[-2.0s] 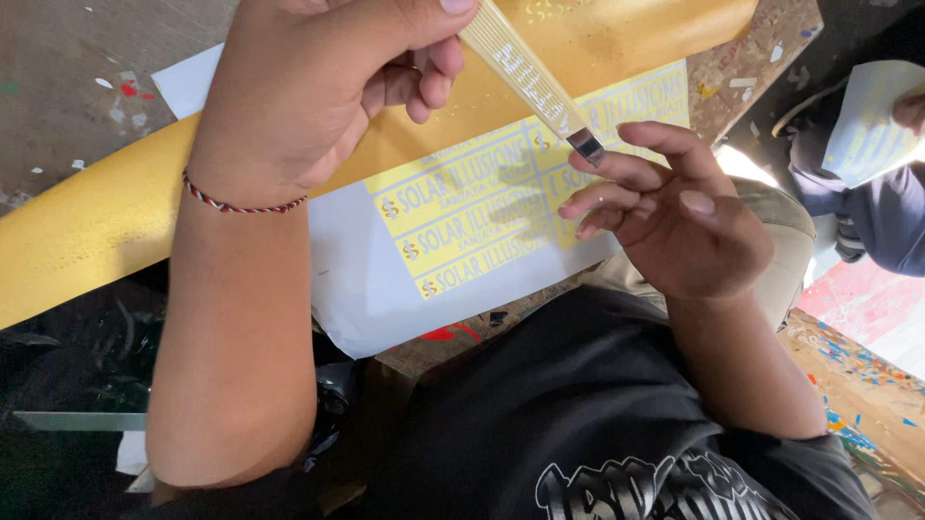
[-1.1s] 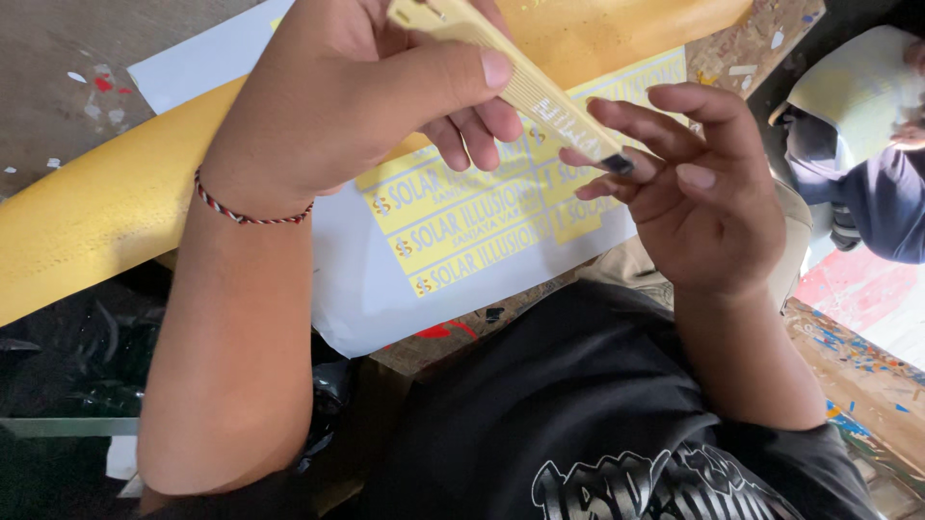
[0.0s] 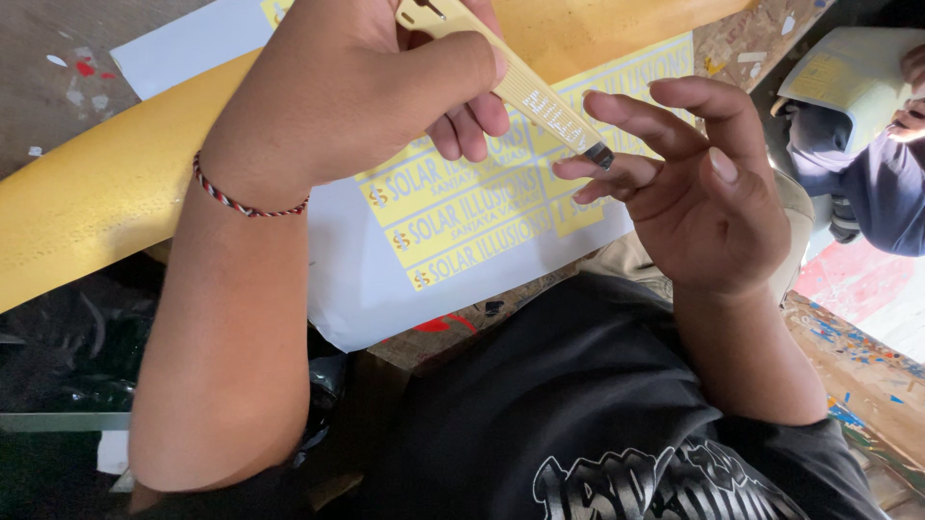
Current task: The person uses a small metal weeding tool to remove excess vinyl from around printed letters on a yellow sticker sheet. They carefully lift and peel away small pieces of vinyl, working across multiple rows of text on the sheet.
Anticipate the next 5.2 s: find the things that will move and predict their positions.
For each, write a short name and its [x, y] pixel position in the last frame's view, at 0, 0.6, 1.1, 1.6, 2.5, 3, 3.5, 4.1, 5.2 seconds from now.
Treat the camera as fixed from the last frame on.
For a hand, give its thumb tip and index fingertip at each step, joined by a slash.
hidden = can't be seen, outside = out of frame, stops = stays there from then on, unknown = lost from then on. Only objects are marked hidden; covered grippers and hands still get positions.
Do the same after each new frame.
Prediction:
cream-yellow utility knife: [512, 78] [556, 82] [743, 165] [619, 220] [662, 130] [622, 92] [627, 86] [627, 88] [696, 92]
left hand: [484, 55]/[497, 70] [489, 18]/[486, 55] [553, 90]/[525, 136] [559, 154]/[582, 151] [512, 110]/[491, 99] [491, 133]/[480, 121] [486, 122]/[483, 114] [512, 101]/[504, 72] [518, 106]/[491, 75]
right hand: [720, 157]/[669, 98] [680, 171]/[675, 107] [747, 188]/[698, 158] [614, 210]/[594, 192] [624, 135]/[636, 114] [589, 112]/[628, 95] [604, 106]/[638, 84] [604, 107]/[636, 84] [665, 114]/[697, 100]

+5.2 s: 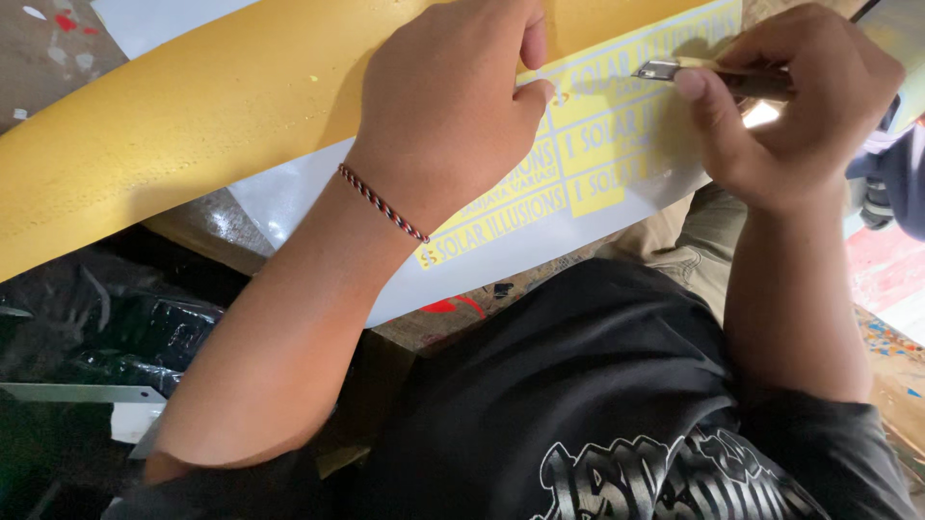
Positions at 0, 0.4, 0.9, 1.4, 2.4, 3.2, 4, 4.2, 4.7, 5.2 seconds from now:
cream-yellow utility knife: [737, 79] [730, 98] [768, 62] outside outside outside stops
left hand: [547, 90]/[521, 56] [550, 94]/[522, 49] outside/[501, 7] [490, 2]/outside [466, 17]/outside [469, 17]/outside stops
right hand: [701, 103]/[737, 89] [693, 108]/[728, 95] [751, 56]/[757, 59] outside outside outside outside outside outside outside

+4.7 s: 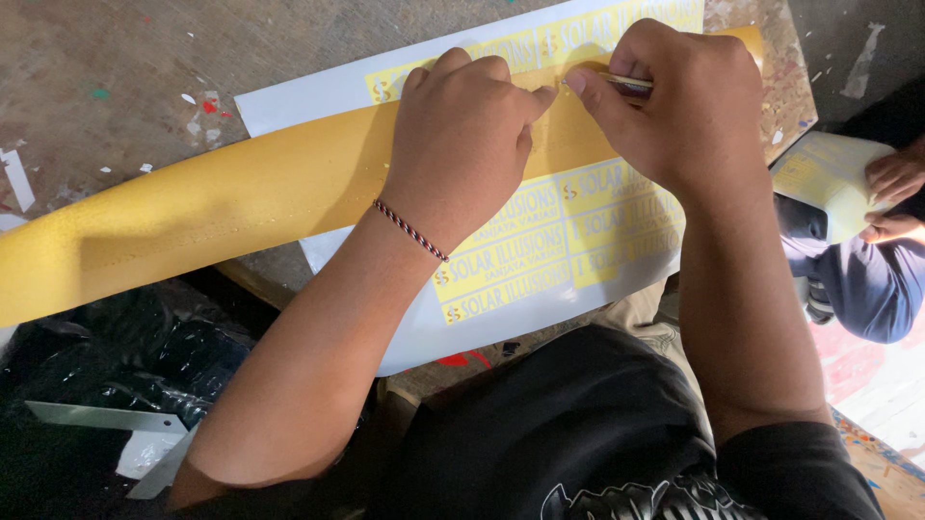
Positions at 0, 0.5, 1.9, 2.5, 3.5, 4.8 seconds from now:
cream-yellow utility knife: [639, 87] [638, 89] [658, 102] [659, 183] stops
left hand: [518, 125]/[549, 94] [517, 125]/[551, 97] [517, 126]/[551, 97] [551, 175]/[569, 174] [544, 179]/[552, 189] [554, 188]/[549, 197]
right hand: [583, 82]/[630, 82] [583, 83]/[632, 88] [605, 102]/[645, 105] [600, 179]/[648, 177] stops

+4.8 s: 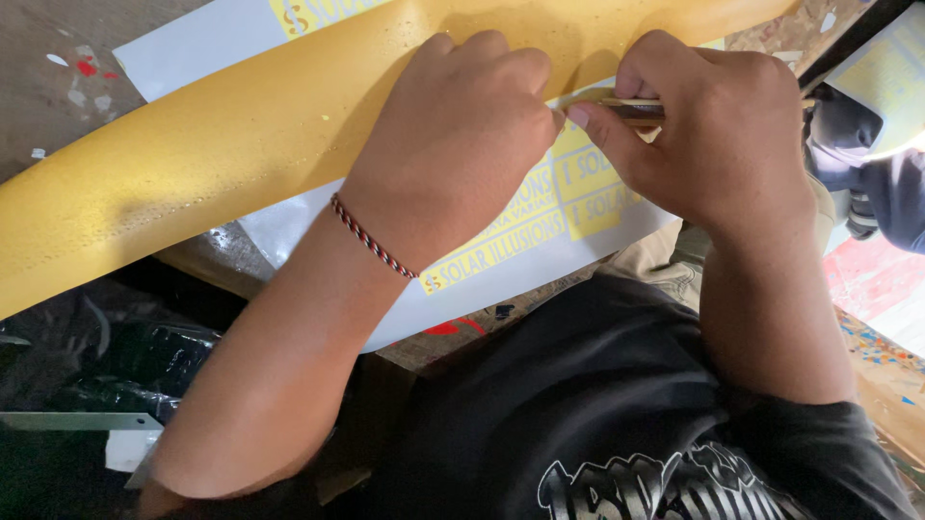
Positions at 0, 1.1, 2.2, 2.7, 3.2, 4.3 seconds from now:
cream-yellow utility knife: [659, 108] [671, 120] [645, 108] [644, 105] [644, 109] [717, 406]
left hand: [531, 130]/[527, 140] [521, 93]/[506, 75] [505, 85]/[492, 87] [506, 84]/[493, 90] [508, 83]/[495, 85] [516, 94]/[501, 98]
right hand: [588, 115]/[641, 99] [602, 122]/[656, 111] [570, 122]/[640, 115] [567, 122]/[641, 114] [557, 121]/[633, 106] [684, 452]/[699, 409]

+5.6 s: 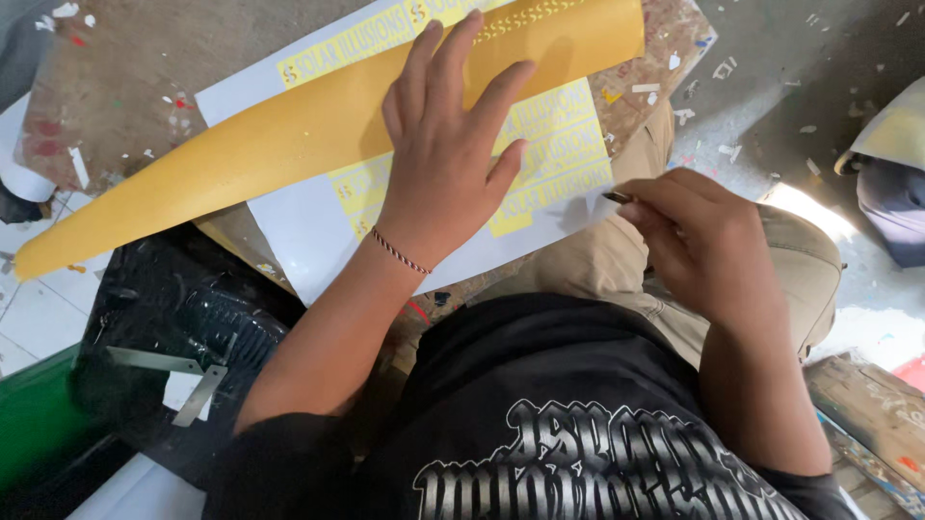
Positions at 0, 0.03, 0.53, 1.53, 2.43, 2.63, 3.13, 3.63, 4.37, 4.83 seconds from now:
cream-yellow utility knife: [658, 211] [648, 203] [606, 122] [610, 124] [608, 132] [608, 130] [610, 138] [610, 145] stops
left hand: [520, 153]/[527, 73] [528, 151]/[540, 60] [518, 153]/[510, 39] [523, 153]/[508, 33] [525, 156]/[504, 39] [524, 155]/[503, 39] [526, 154]/[501, 41] [527, 150]/[498, 45] stops
right hand: [623, 216]/[621, 195] [618, 209]/[616, 184] [527, 144]/[537, 131] [537, 149]/[546, 139] [534, 152]/[542, 138] [536, 152]/[547, 144] [550, 163]/[550, 154] [556, 166]/[541, 152] [554, 159]/[553, 155] [549, 161]/[547, 154]

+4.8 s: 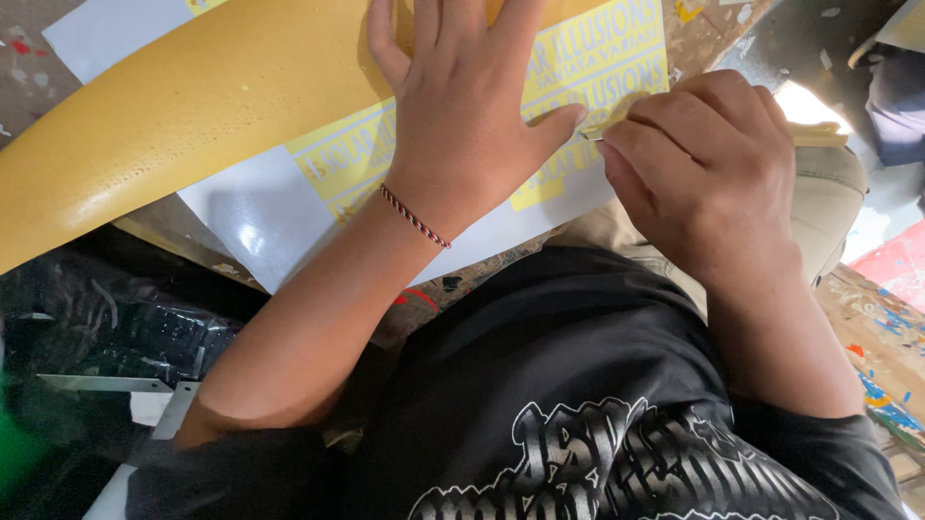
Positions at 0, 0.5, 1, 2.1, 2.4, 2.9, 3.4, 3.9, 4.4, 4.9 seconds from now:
cream-yellow utility knife: [711, 139] [701, 143] [672, 180] hidden hidden [904, 201] [698, 190] [727, 183] outside outside
left hand: [573, 111]/outside [574, 110]/outside [574, 107]/outside [575, 98]/outside [572, 100]/outside [578, 95]/outside [537, 32]/outside outside [413, 19]/outside [410, 10]/outside
right hand: [612, 145]/[619, 140] [601, 151]/[612, 146] [588, 156]/[609, 136] outside outside [894, 192]/[877, 201] [698, 147]/[695, 152] [782, 126]/[744, 118] outside outside

